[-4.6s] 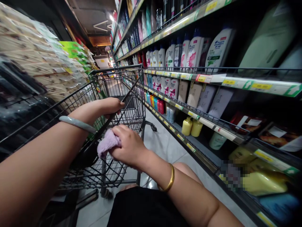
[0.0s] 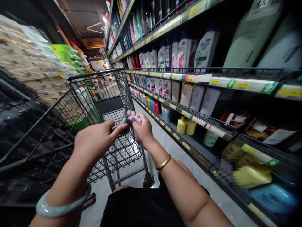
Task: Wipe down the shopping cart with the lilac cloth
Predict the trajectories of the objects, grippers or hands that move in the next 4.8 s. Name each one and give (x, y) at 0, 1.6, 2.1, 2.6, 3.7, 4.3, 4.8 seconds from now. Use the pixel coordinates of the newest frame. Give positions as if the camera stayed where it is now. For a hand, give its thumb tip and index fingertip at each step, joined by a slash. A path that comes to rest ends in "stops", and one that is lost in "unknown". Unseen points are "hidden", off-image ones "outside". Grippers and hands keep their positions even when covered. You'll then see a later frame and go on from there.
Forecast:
lilac cloth: (133, 121) hidden (143, 116) (144, 115) (122, 118) (126, 120) (132, 115)
black wire shopping cart: (92, 120) (92, 122) (94, 118) (95, 118) (96, 118) (96, 118) (97, 116)
left hand: (125, 124)/(112, 130) (136, 113)/(129, 121) (116, 123)/(108, 134) (122, 120)/(111, 133) (121, 120)/(112, 130) (121, 121)/(113, 131) (127, 118)/(122, 123)

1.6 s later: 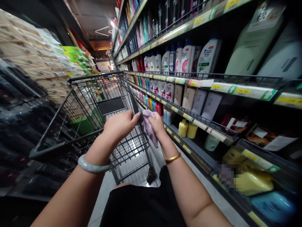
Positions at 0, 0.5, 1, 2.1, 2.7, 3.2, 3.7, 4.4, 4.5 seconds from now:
lilac cloth: hidden (146, 117) (147, 116) (128, 118) (131, 119) (137, 116) (143, 115) (133, 117) (142, 115)
black wire shopping cart: (100, 120) (101, 117) (102, 117) (103, 117) (103, 117) (104, 115) (109, 114) stops
left hand: (140, 113)/(133, 121) (121, 122)/(112, 133) (127, 119)/(115, 132) (126, 120)/(117, 129) (126, 120)/(118, 130) (132, 118)/(126, 122) (129, 118)/(120, 128) (129, 121)/(124, 123) (125, 123)/(117, 125)

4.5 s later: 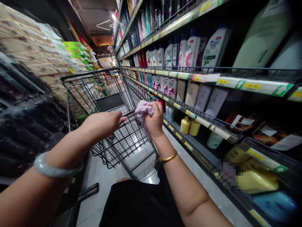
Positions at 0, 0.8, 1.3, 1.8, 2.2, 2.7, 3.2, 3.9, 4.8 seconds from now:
lilac cloth: (143, 112) (142, 114) (153, 116) (155, 117) (156, 119) (154, 114) (154, 112) (152, 115) (148, 119)
left hand: (126, 119)/(118, 122) (122, 118)/(112, 130) (128, 115)/(118, 127) (129, 115)/(119, 127) (129, 115)/(119, 126) (124, 113)/(118, 125) stops
right hand: (144, 112)/(143, 110) (144, 111)/(143, 108) (157, 113)/(158, 110) (161, 112)/(163, 109) (162, 115)/(164, 111) (158, 112)/(160, 109) (159, 111)/(161, 107) (155, 113)/(157, 110) (150, 116)/(151, 113)

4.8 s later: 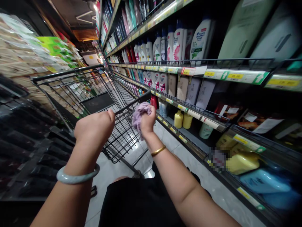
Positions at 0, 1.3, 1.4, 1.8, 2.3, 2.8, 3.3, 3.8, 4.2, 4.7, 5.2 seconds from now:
lilac cloth: (140, 115) (143, 114) (132, 113) (142, 113) (136, 113) (141, 112) (142, 114) (147, 119) (151, 120) (150, 117) (150, 110)
black wire shopping cart: (97, 107) (98, 105) (98, 105) (98, 103) (101, 102) (99, 102) (106, 102) (98, 105) (97, 109) (95, 109) (98, 109)
left hand: (111, 111)/(108, 124) (120, 107)/(115, 118) (121, 107)/(116, 117) (127, 104)/(120, 115) (131, 102)/(125, 111) (135, 101)/(128, 108) (118, 108)/(113, 116) (124, 103)/(120, 110) (129, 101)/(127, 108) (139, 99)/(136, 105) (134, 98)/(128, 109)
right hand: (142, 112)/(143, 109) (144, 113)/(144, 110) (135, 114)/(135, 112) (144, 113)/(144, 111) (139, 113)/(138, 110) (144, 114)/(143, 111) (144, 115)/(144, 110) (147, 114)/(146, 110) (151, 112)/(150, 109) (152, 109)/(152, 106) (152, 106)/(151, 102)

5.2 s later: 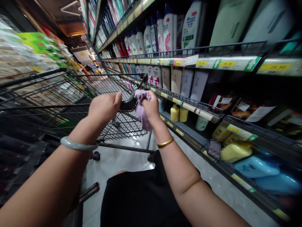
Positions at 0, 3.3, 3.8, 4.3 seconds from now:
lilac cloth: (142, 106) (152, 100) (152, 106) (157, 106)
black wire shopping cart: (83, 108) (71, 120) (76, 118) (82, 118)
left hand: (122, 94)/(118, 107) (123, 94)/(115, 102) (132, 88)/(124, 96) (135, 89)/(130, 94)
right hand: (144, 102)/(142, 98) (156, 98)/(157, 94) (156, 100)/(157, 97) (161, 102)/(163, 99)

